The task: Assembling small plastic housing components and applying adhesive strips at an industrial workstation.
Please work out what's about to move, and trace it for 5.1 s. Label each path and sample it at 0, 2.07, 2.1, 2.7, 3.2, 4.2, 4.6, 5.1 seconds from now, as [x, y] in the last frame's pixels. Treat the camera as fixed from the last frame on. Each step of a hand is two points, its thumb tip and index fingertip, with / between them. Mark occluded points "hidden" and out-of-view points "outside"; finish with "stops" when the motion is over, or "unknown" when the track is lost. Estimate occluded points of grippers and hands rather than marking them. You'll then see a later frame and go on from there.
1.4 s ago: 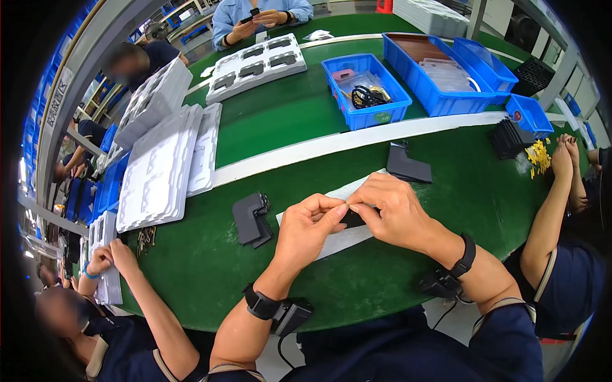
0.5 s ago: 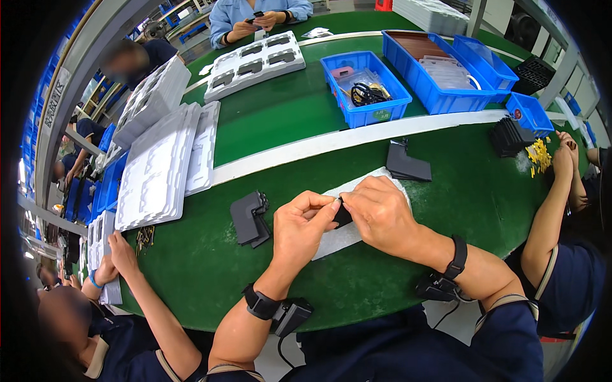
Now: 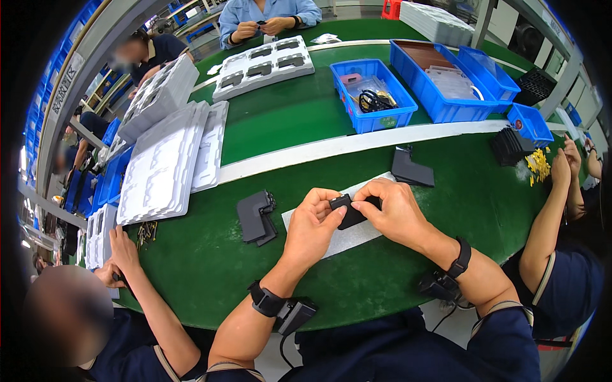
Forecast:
black L-shaped plastic housing: [351, 211] [256, 208] stops
black L-shaped plastic housing: [410, 170] [357, 214] [358, 214] [356, 214] [360, 217] [352, 215] [360, 218] [352, 214]

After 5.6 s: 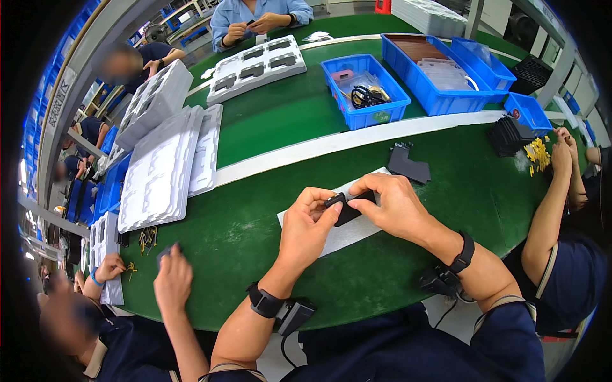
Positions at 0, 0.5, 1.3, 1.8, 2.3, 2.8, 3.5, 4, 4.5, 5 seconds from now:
black L-shaped plastic housing: [348, 208] [348, 210] [331, 214] [269, 211] [261, 209] stops
black L-shaped plastic housing: [406, 166] [406, 166] [402, 162] [396, 159] [354, 213] [350, 212] [356, 217] [367, 226] [346, 215] [348, 214]
left hand: [340, 205]/[335, 198] [345, 207]/[340, 199] [322, 204]/[314, 174] [263, 180]/[253, 169] [339, 208]/[337, 203] [328, 201]/[332, 199] [341, 212]/[341, 207] [341, 214]/[341, 214] [337, 204]/[332, 204] [342, 210]/[336, 201]
right hand: [355, 202]/[355, 191] [358, 201]/[359, 200] [408, 180]/[417, 158] [401, 171]/[409, 162] [355, 206]/[357, 196] [357, 205]/[348, 198] [356, 208]/[358, 205] [354, 215]/[352, 209] [351, 207]/[348, 199] [354, 205]/[354, 201]

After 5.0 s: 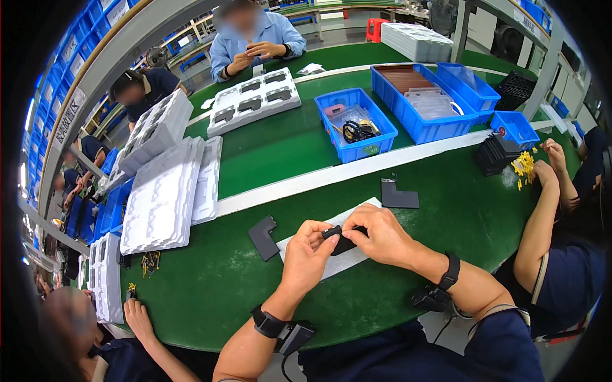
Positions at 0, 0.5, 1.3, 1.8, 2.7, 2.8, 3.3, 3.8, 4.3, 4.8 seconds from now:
black L-shaped plastic housing: [341, 241] [278, 235] [261, 237] stops
stack of black plastic housings: [496, 156] [496, 156] [492, 155] [450, 171] [432, 181] stops
short stack of black plastic housings: hidden hidden hidden hidden [440, 170] [439, 168] [347, 203] [342, 201] stops
black L-shaped plastic housing: hidden hidden hidden hidden [443, 162] [442, 161] [349, 197] [344, 198] [346, 230] [344, 236]
left hand: [336, 237]/[331, 229] [271, 206]/[270, 202] [270, 212]/[267, 205] [291, 215]/[290, 207] [304, 221]/[303, 212] [304, 221]/[303, 213] [318, 229]/[317, 219] [329, 234]/[325, 220] [334, 234]/[333, 228] [333, 234]/[331, 228]
right hand: [348, 232]/[348, 228] [485, 143]/[483, 132] [516, 143]/[506, 142] [477, 153]/[462, 151] [448, 192]/[440, 141] [447, 188]/[441, 137] [357, 216]/[346, 179] [358, 217]/[351, 191] [347, 226]/[345, 197] [345, 231]/[342, 221]

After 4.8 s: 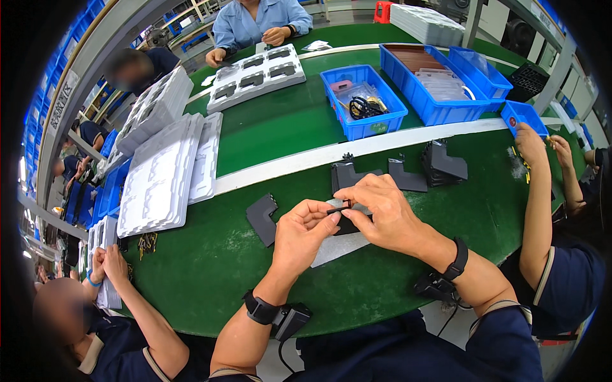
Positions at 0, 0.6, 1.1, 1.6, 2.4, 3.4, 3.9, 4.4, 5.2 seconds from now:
black L-shaped plastic housing: [348, 219] [349, 220] [348, 223] [348, 225] [343, 223] [338, 224] [271, 225] [261, 217] [261, 217]
black L-shaped plastic housing: [350, 176] [350, 176] [350, 176] [350, 176] [350, 176] [350, 176] [352, 180] [335, 214] [347, 223]
left hand: [336, 215]/[334, 209] [332, 211]/[334, 207] [336, 213]/[338, 205] [339, 214]/[342, 213] [336, 213]/[336, 210] [332, 213]/[327, 198] [267, 190]/[259, 183] [326, 207]/[324, 195] [331, 210]/[335, 208]
right hand: [350, 213]/[346, 203] [356, 207]/[350, 199] [353, 212]/[355, 210] [354, 215]/[352, 210] [349, 214]/[347, 210] [347, 219]/[349, 211] [368, 195]/[365, 177] [350, 226]/[350, 208] [359, 209]/[352, 207]

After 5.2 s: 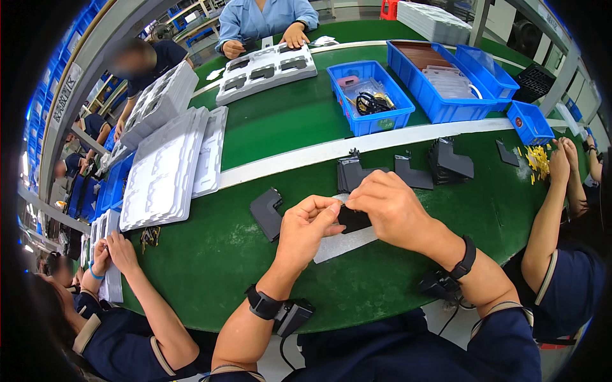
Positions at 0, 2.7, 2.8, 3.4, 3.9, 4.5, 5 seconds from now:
black L-shaped plastic housing: [353, 219] [272, 218] [266, 211] stops
black L-shaped plastic housing: [355, 173] [357, 180] [357, 179] [353, 212] [354, 220] stops
left hand: [336, 206]/[340, 204] [265, 190]/[261, 183] [269, 188]/[263, 180] [340, 208]/[340, 201] [343, 214]/[344, 206] [346, 212]/[347, 209] [349, 211]/[351, 210]
right hand: [364, 205]/[357, 203] [374, 198]/[370, 175] [376, 199]/[372, 175] [361, 202]/[366, 187] [363, 209]/[360, 206] [363, 211]/[365, 207] [363, 207]/[360, 205]

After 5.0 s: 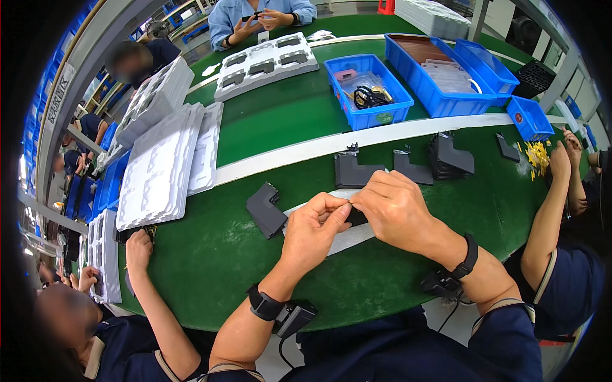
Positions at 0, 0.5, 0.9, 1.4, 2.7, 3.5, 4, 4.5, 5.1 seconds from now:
black L-shaped plastic housing: [356, 216] [350, 216] [347, 215] [343, 214] [262, 207] stops
black L-shaped plastic housing: [355, 171] [355, 171] [355, 171] [355, 171] [355, 173] [355, 215] stops
left hand: [347, 207]/[350, 207] [340, 205]/[340, 203] [341, 205]/[339, 204] [344, 205]/[339, 198] [313, 194]/[312, 184] [348, 212]/[343, 203] [337, 206]/[340, 199] [344, 208]/[344, 199] [342, 205]/[344, 206]
right hand: [362, 204]/[359, 201] [355, 203]/[357, 198] [351, 209]/[351, 201] [358, 206]/[362, 201] [371, 191]/[368, 174] [361, 202]/[357, 197] [366, 203]/[359, 202] [363, 209]/[364, 205] [358, 206]/[355, 200]

